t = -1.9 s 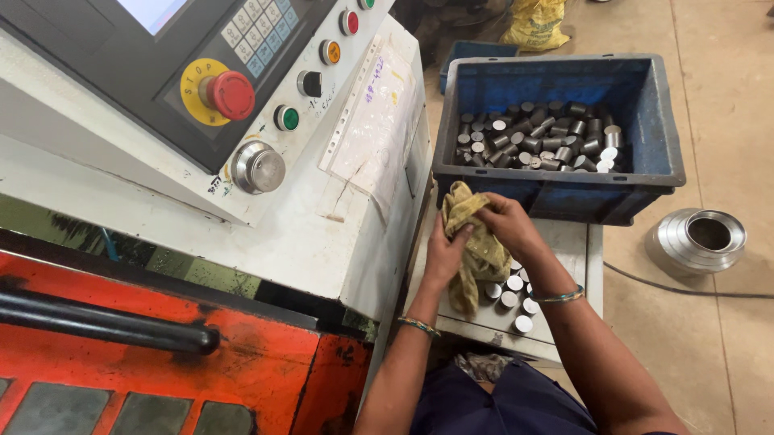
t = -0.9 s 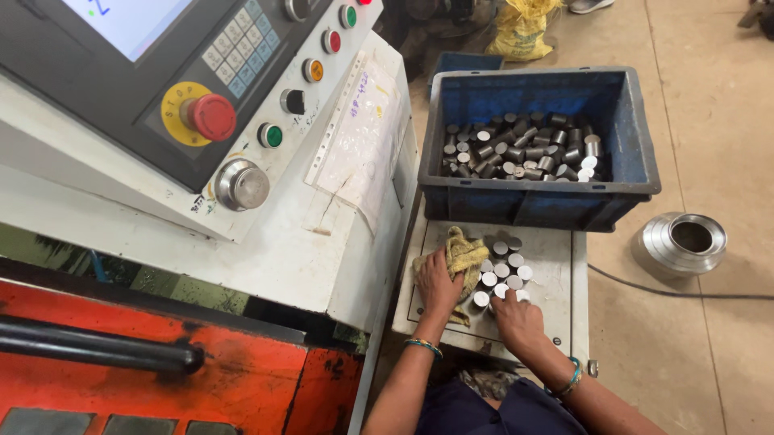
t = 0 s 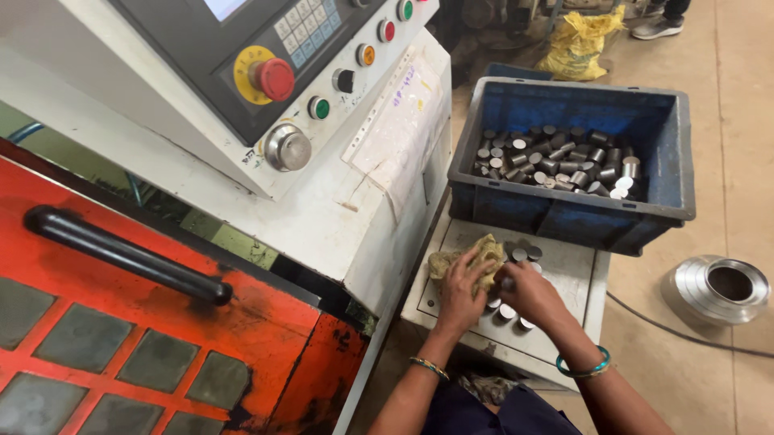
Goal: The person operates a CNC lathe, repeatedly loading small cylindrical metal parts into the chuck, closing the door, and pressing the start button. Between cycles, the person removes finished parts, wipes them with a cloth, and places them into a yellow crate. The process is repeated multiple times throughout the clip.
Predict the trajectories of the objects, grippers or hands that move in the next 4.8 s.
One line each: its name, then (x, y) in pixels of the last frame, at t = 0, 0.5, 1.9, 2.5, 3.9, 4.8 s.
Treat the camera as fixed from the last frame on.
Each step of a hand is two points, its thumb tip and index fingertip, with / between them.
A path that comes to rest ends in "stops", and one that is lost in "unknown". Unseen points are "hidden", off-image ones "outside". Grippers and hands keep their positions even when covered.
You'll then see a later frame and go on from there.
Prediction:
yellow cloth rag: (475, 259) (454, 271) stops
small steel cylinder: (507, 283) (472, 253) (433, 259) (407, 288) (312, 341) (303, 351)
left hand: (483, 288)/(488, 256) (471, 270)/(463, 242) (440, 271)/(422, 244) (407, 307)/(393, 287) (308, 361)/(282, 348) (289, 386)/(272, 371)
right hand: (497, 295)/(499, 280) (485, 267)/(470, 238) (443, 274)/(431, 240) (416, 298)/(403, 269) (327, 351)/(305, 325) (316, 358)/(300, 328)

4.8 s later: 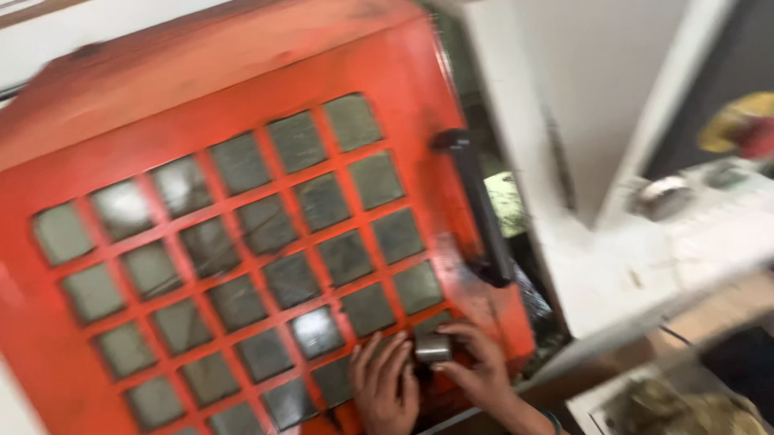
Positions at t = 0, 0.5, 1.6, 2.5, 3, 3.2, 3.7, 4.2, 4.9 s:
small steel cylinder: (433, 348) (440, 328) (454, 326) (473, 324) (469, 322) (466, 326) (463, 328) (463, 323) (457, 328)
left hand: (406, 365)/(405, 342) (416, 365)/(408, 367) (455, 346)/(437, 322) (472, 350)/(453, 320) (467, 343)/(451, 313) (467, 349)/(450, 317) (460, 349)/(449, 322) (456, 345)/(452, 325) (450, 348)/(433, 324)
right hand: (438, 363)/(444, 328) (441, 346)/(446, 313) (465, 339)/(459, 301) (482, 335)/(475, 304) (477, 335)/(475, 305) (473, 337)/(470, 310) (475, 336)/(467, 303) (478, 334)/(468, 302) (473, 340)/(475, 287)

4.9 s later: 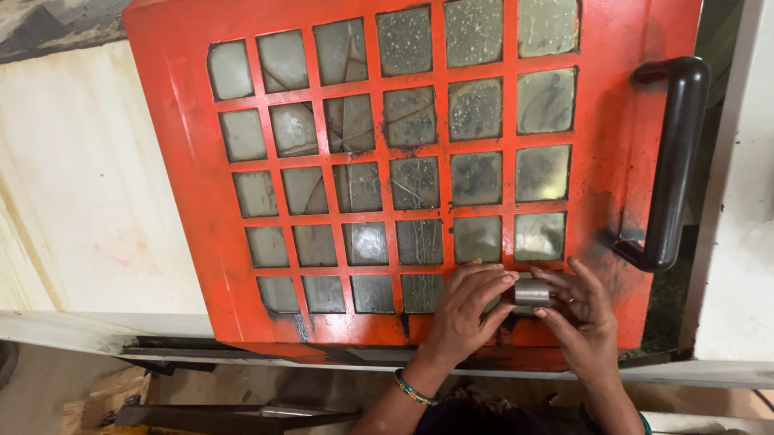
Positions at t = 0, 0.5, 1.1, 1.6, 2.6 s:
left hand: (515, 307)/(511, 278) (521, 311)/(519, 286) (528, 320)/(515, 292) (524, 313)/(519, 293) (525, 313)/(520, 284)
right hand: (540, 310)/(567, 261) (541, 309)/(553, 274) (542, 311)/(548, 273) (539, 311)/(544, 279) (541, 307)/(555, 264)

